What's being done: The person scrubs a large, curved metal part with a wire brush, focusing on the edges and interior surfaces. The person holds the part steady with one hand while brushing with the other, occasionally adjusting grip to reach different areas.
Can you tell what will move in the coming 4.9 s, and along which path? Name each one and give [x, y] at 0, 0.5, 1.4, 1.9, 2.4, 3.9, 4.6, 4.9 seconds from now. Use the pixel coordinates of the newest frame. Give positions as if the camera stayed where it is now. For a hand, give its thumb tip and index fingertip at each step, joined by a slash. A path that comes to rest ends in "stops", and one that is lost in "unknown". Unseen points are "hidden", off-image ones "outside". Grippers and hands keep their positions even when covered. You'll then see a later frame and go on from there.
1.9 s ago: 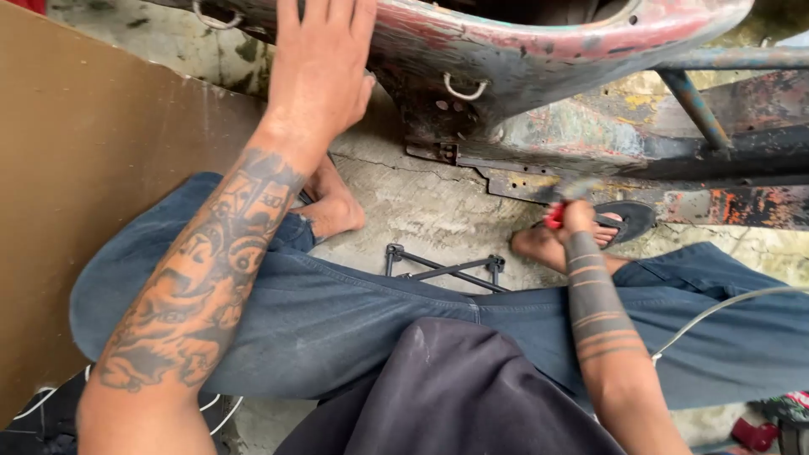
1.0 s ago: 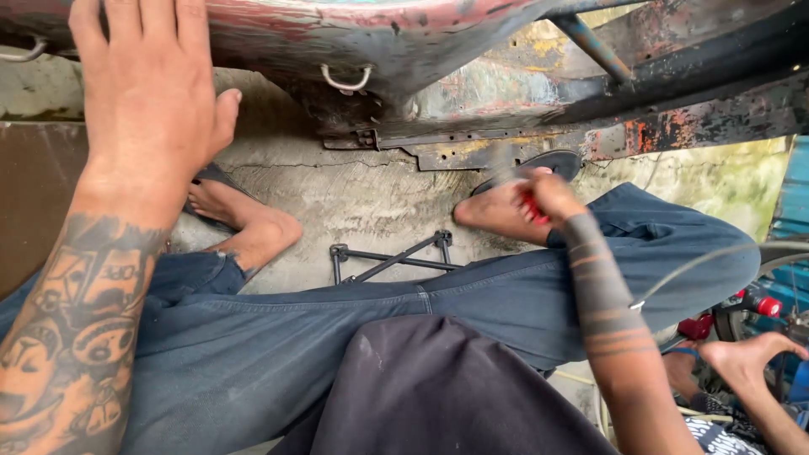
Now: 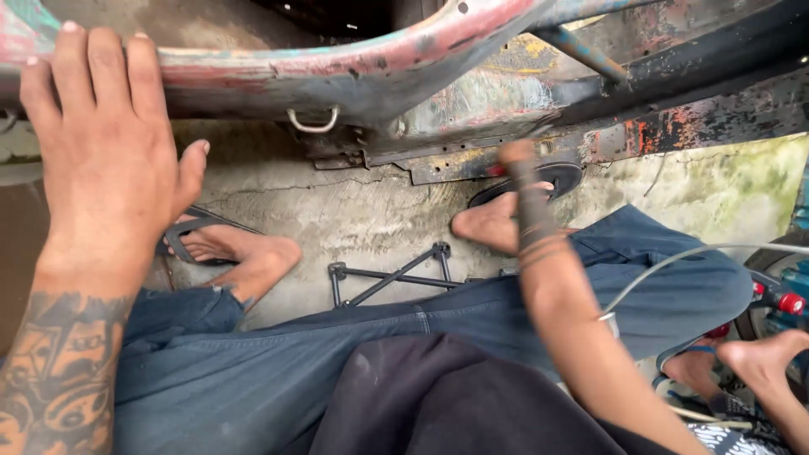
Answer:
wire brush with red handle: [518, 148] [642, 116] [398, 169] [397, 177] [658, 121] [471, 154] [333, 196] [385, 196]
left hand: [197, 142]/[128, 30] [203, 139]/[125, 28] [193, 126]/[114, 7] [194, 142]/[126, 26] [184, 148]/[122, 30] [201, 139]/[130, 26] [189, 112]/[129, 8] [201, 104]/outside
right hand: [514, 152]/[516, 153] [631, 120]/[644, 120] [402, 178]/[408, 167] [397, 183]/[411, 188] [648, 127]/[653, 132] [458, 165]/[475, 149] [332, 206]/[350, 179] [374, 208]/[389, 182]

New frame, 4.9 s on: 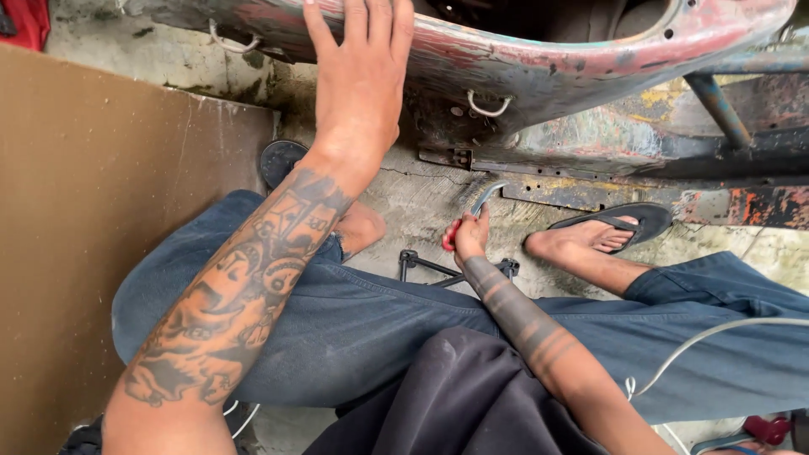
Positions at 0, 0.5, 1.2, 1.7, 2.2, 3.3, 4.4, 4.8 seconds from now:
wire brush with red handle: [474, 210] [424, 170] [458, 161] [435, 171] [491, 157] [460, 146] [478, 150] [496, 179]
left hand: [393, 82]/outside [392, 95]/outside [398, 95]/outside [398, 96]/outside [390, 93]/outside [404, 96]/outside [409, 106]/outside [408, 100]/outside
right hand: [462, 217]/[480, 198] [439, 200]/[431, 169] [479, 192]/[463, 168] [458, 183]/[435, 167] [503, 183]/[494, 157] [472, 174]/[471, 141] [480, 184]/[485, 152] [503, 208]/[502, 184]

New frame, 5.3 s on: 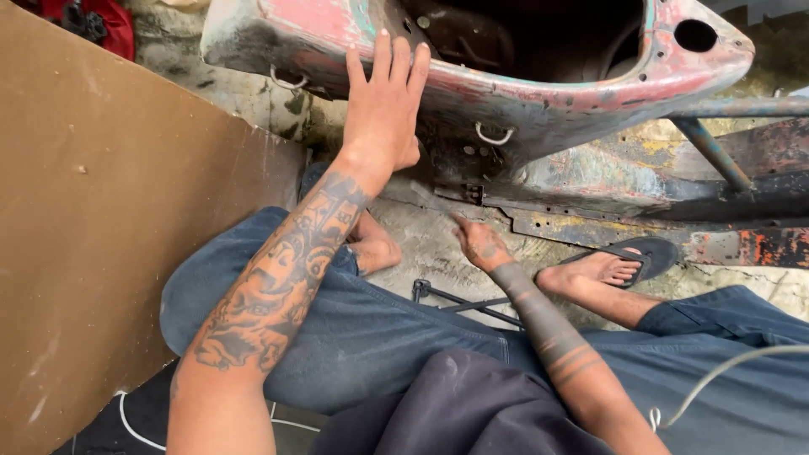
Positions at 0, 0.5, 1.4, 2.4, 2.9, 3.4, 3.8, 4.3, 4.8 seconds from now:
wire brush with red handle: [449, 212] [452, 194] [422, 176] [513, 178] [584, 179] [539, 173] [556, 209] [502, 136] [585, 149]
left hand: [416, 129]/[426, 42] [423, 129]/[428, 44] [418, 134]/[426, 45] [427, 126]/[430, 44] [430, 98]/[430, 43] [426, 99]/[421, 51] [409, 95]/[418, 53] [395, 73]/[398, 50] [398, 71]/[400, 52]
right hand: [459, 225]/[457, 209] [465, 205]/[454, 186] [432, 189]/[427, 187] [426, 186]/[428, 191] [564, 224]/[575, 209] [534, 200]/[534, 191] [555, 229]/[553, 227] [532, 149]/[545, 141] [613, 160]/[640, 150]

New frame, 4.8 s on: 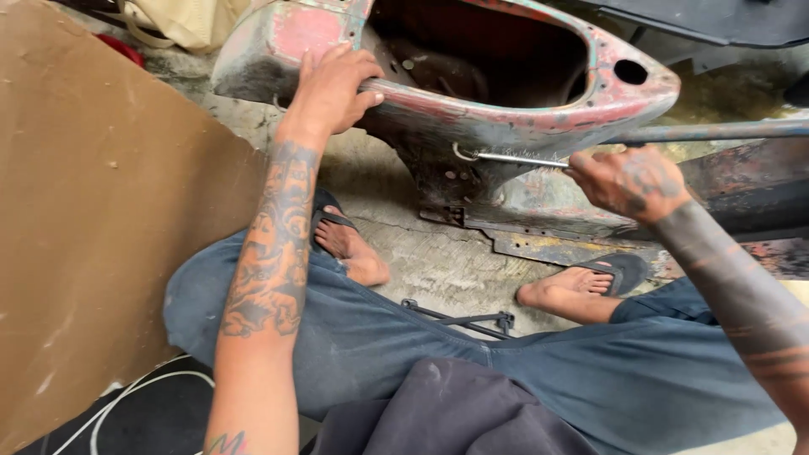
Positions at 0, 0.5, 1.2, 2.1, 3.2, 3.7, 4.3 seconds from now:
wire brush with red handle: [544, 162] [507, 153] [571, 143] [721, 231] [591, 193] [444, 237] [439, 216]
left hand: [378, 93]/[380, 79] [374, 95]/[377, 79] [372, 98]/[376, 78] [599, 321]/[579, 318] [455, 259]/[452, 227] [383, 198]/[391, 162] [371, 138]/[384, 75]
right hand: [567, 170]/[590, 161] [521, 166]/[540, 161] [571, 179]/[555, 174] [668, 256]/[644, 238] [587, 191]/[588, 211] [443, 240]/[446, 246] [437, 229]/[445, 236]

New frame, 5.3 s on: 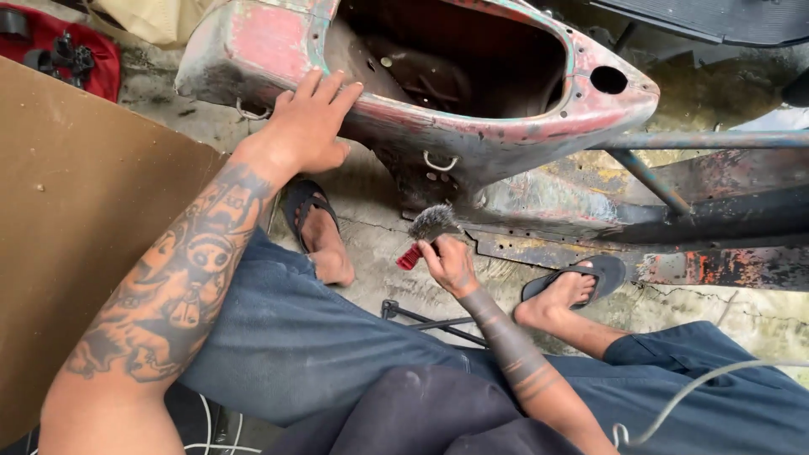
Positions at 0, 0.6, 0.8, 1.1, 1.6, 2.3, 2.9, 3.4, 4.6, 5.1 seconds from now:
wire brush with red handle: [429, 235] [509, 216] [529, 219] [558, 218] [567, 222] [495, 203] [500, 208] [508, 173] [493, 196] [501, 187]
left hand: [343, 144]/[356, 82] [348, 140]/[360, 80] [363, 147]/[368, 82] [463, 249]/[459, 223] [473, 274]/[467, 278] [357, 136]/[352, 79] [347, 143]/[344, 87] [373, 137]/[372, 88] [425, 133]/[375, 103] [422, 135]/[375, 102]
right hand: [422, 242]/[435, 254] [509, 215]/[499, 228] [537, 217]/[520, 229] [567, 220]/[548, 223] [507, 244]/[506, 226] [492, 227]/[476, 239] [505, 225]/[491, 236] [510, 202]/[483, 215] [499, 222]/[484, 235] [503, 210]/[481, 219]

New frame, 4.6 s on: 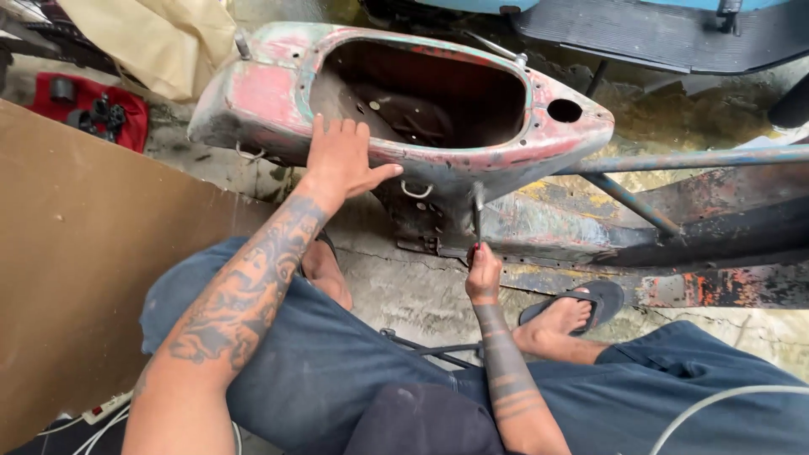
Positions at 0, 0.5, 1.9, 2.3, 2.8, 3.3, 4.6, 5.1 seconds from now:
wire brush with red handle: [478, 225] [485, 216] [472, 240] [483, 226] [497, 216] [500, 227] [457, 220] [451, 236]
left hand: [402, 167]/[358, 143] [401, 169]/[358, 142] [395, 176]/[357, 146] [393, 174]/[356, 146] [386, 175]/[358, 143] [379, 178]/[363, 139] [392, 248]/[377, 203] outside
right hand: [484, 249]/[471, 263] [488, 238]/[469, 247] [478, 246]/[468, 262] [488, 240]/[471, 258] [505, 225]/[476, 241] [505, 235]/[475, 258] [463, 233]/[443, 256] [453, 245]/[453, 276]

